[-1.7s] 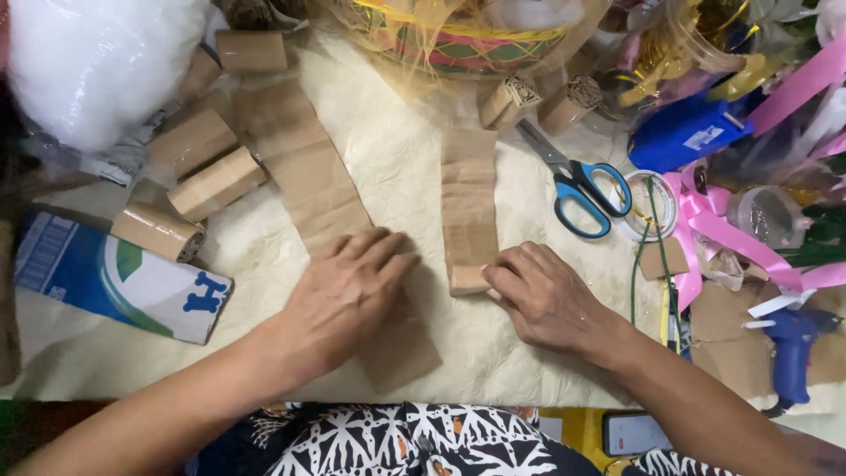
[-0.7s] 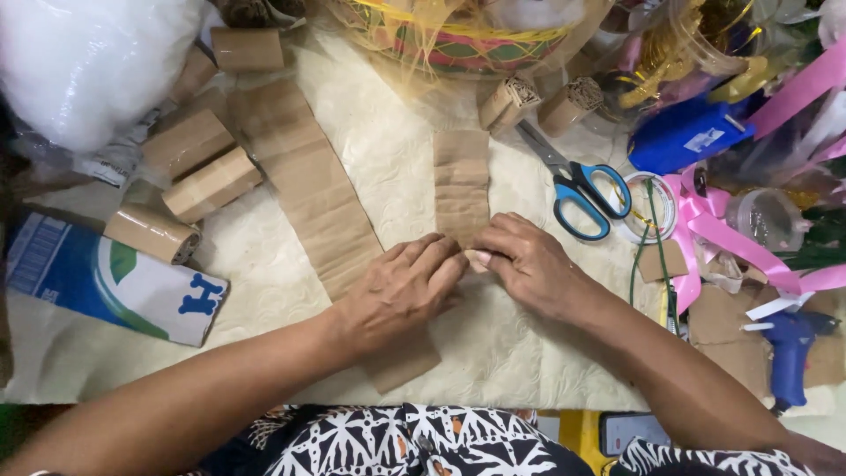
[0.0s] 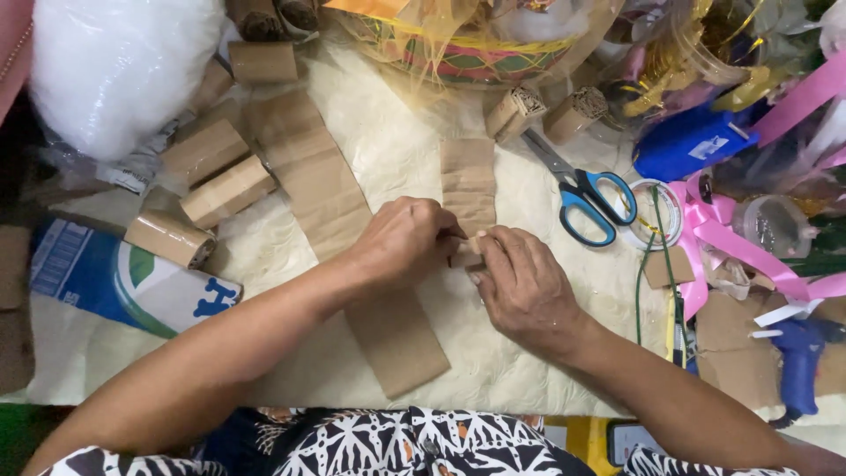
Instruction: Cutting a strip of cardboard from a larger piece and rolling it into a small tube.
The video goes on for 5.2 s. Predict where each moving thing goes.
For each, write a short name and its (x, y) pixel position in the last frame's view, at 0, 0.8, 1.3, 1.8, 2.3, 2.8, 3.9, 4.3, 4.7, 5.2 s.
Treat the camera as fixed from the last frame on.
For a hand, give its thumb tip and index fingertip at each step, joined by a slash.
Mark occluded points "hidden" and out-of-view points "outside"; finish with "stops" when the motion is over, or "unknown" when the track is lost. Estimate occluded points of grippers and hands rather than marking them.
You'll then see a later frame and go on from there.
short brown cardboard strip: (468, 201) (471, 223) (479, 218) (471, 202) (470, 199) (478, 202) (471, 205) (459, 206) (471, 207) (462, 197)
left hand: (454, 244)/(454, 243) (462, 275)/(460, 262) (464, 231)/(458, 236) (459, 214)/(456, 198) (457, 220)/(457, 189) (461, 225)/(463, 190) (474, 228)/(485, 199) (463, 229)/(468, 194) (473, 237)/(473, 193) (464, 224)/(464, 193)
right hand: (471, 270)/(475, 238) (480, 270)/(471, 249) (480, 269)/(486, 244) (481, 220)/(475, 207) (482, 188)/(473, 175) (480, 224)/(487, 190) (506, 224)/(503, 195) (466, 214)/(459, 158) (492, 214)/(492, 154) (765, 107)/(755, 127)

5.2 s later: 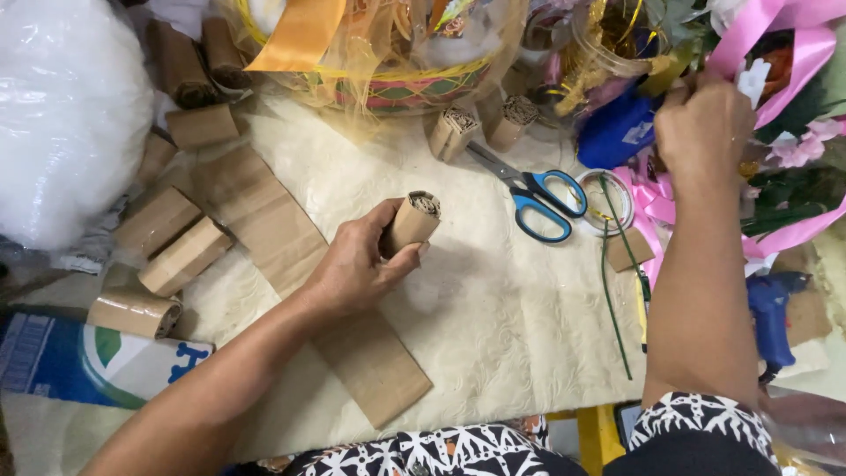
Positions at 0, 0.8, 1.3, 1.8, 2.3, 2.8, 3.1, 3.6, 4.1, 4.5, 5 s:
short brown cardboard strip: (412, 222) (415, 225) (415, 226) (416, 226) (405, 217) (403, 219) (402, 216) (398, 209) (398, 210) (400, 207) (417, 231)
piece of clear tape: hidden hidden (652, 118) (648, 123) (579, 180) (421, 221) (416, 218) hidden hidden hidden (421, 235)
left hand: (418, 248)/(415, 218) (419, 252)/(415, 222) (419, 252)/(416, 220) (416, 255)/(418, 217) (408, 242)/(412, 235) (408, 247)/(405, 208) (406, 244)/(405, 203) (409, 235)/(396, 200) (405, 234)/(392, 194) (404, 234)/(391, 192) (420, 261)/(433, 227)
right hand: (681, 88)/(678, 107) (673, 105)/(671, 118) (645, 124)/(640, 136) (647, 129)/(649, 147) (588, 167)/(586, 178) (431, 229)/(446, 240) (420, 223)/(443, 233) (416, 208)/(431, 222) (417, 210)/(432, 223) (419, 209)/(430, 213) (430, 260)/(435, 195)

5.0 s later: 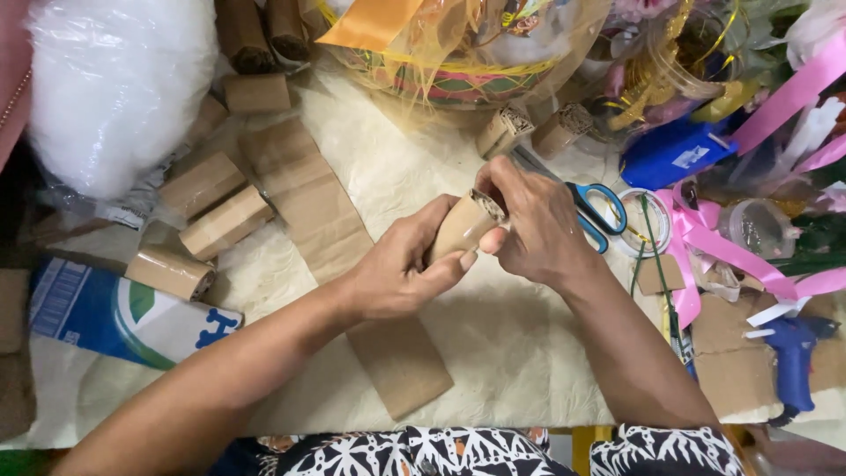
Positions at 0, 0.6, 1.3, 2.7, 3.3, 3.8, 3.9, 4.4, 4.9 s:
short brown cardboard strip: (465, 227) (466, 232) (448, 215) (453, 203) (458, 204) stops
left hand: (466, 258)/(480, 225) (474, 271)/(478, 255) (464, 254)/(475, 215) (456, 234)/(459, 202) (460, 235)/(462, 205) (463, 233)/(464, 208) stops
right hand: (481, 258)/(484, 193) (487, 246)/(431, 197) (519, 224)/(470, 145) unknown

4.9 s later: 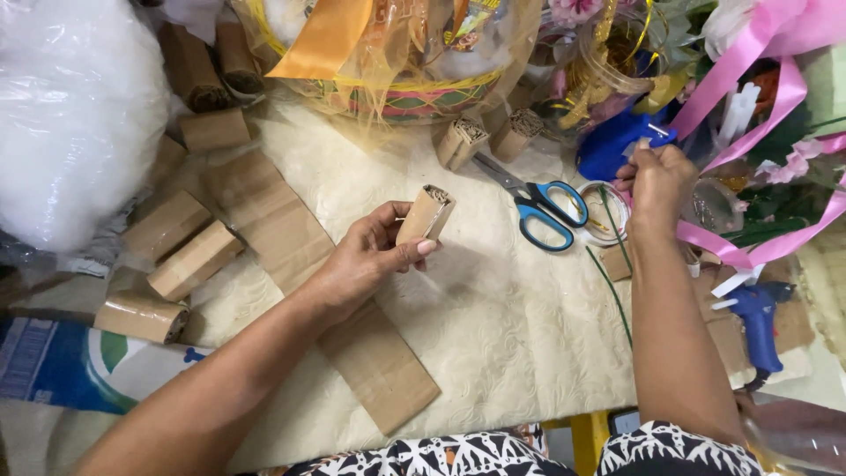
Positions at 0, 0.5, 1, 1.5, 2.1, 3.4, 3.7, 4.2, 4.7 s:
short brown cardboard strip: (424, 218) (418, 207) (418, 199) (418, 194) (419, 193) (415, 196) (422, 201) stops
piece of clear tape: (644, 143) (570, 197) (425, 201) (421, 210) hidden hidden hidden hidden hidden
left hand: (431, 246)/(430, 219) (423, 231)/(419, 197) (402, 210)/(412, 169) (413, 221)/(406, 168) (405, 219)/(408, 172) (403, 209)/(403, 166) (396, 206)/(417, 175) (401, 208)/(426, 187) (412, 221)/(424, 185)
right hand: (638, 142)/(635, 157) (577, 188)/(577, 205) (434, 216)/(443, 228) (431, 221)/(444, 230) (426, 219)/(444, 227) (414, 227)/(428, 227) (406, 236)/(436, 218) (395, 240)/(441, 228) (442, 218)/(423, 140)

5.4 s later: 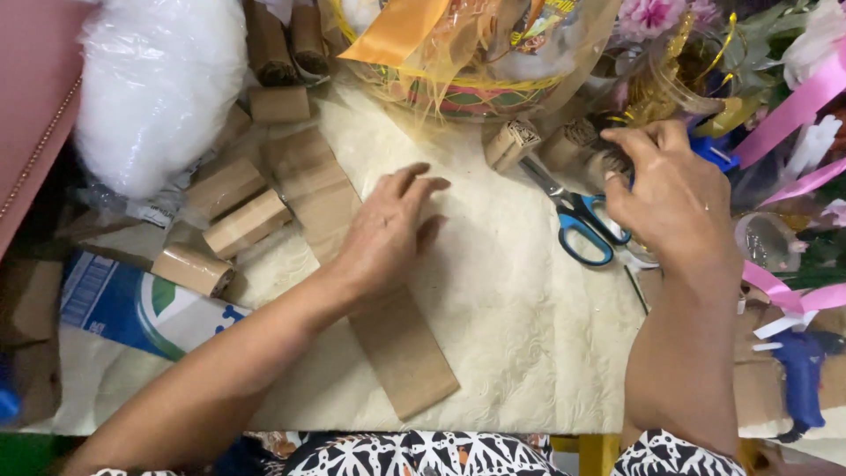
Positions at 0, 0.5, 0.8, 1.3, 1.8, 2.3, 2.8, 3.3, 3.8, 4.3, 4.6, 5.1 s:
short brown cardboard strip: (611, 165) (577, 174) stops
long brown cardboard strip: (337, 245) (337, 245) (358, 296) (421, 250) (407, 255) (401, 249) (395, 248) (388, 240) (388, 233) (387, 228) (381, 228) (381, 222)
left hand: (437, 216)/(442, 180) (341, 126)/(299, 91) (314, 125)/(287, 91) (429, 251)/(429, 178) (438, 407)/(444, 323) (437, 375)/(430, 356) (430, 371)/(421, 363) (418, 362)/(408, 374) (403, 366)/(415, 351) (410, 344)/(407, 349) (405, 344)/(406, 336) (404, 343)/(400, 343)
right hand: (613, 172)/(607, 135) (389, 226)/(381, 187) (373, 205)/(345, 185) (412, 178)/(398, 157) (472, 298)/(457, 268) (489, 302)/(468, 276) (448, 378)/(446, 359) (434, 366)/(445, 371) (427, 348)/(438, 352) (432, 362)/(432, 355) (425, 346)/(426, 343) (415, 330)/(421, 330)

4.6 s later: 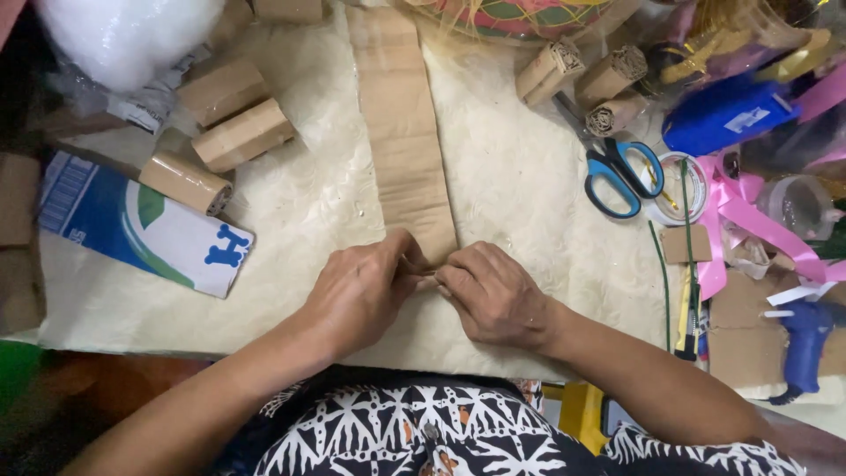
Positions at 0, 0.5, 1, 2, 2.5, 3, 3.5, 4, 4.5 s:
long brown cardboard strip: (404, 145) (405, 139) (411, 135) (407, 131) (407, 124) (408, 147) (409, 151) (409, 144) (407, 139)
left hand: (415, 281)/(415, 273) (413, 280)/(408, 280) (405, 258)/(409, 259) (414, 241)/(409, 245) (408, 238)/(409, 221) (421, 268)/(415, 245) (424, 268)/(411, 247) (419, 248)/(412, 241) (421, 240)/(414, 228)
right hand: (438, 283)/(438, 280) (428, 266)/(433, 268) (439, 256)/(438, 246) (449, 229)/(449, 238) (435, 228)/(446, 231) (444, 257)/(456, 253) (441, 252)/(447, 250) (446, 252)/(440, 239) (435, 233)/(440, 221)

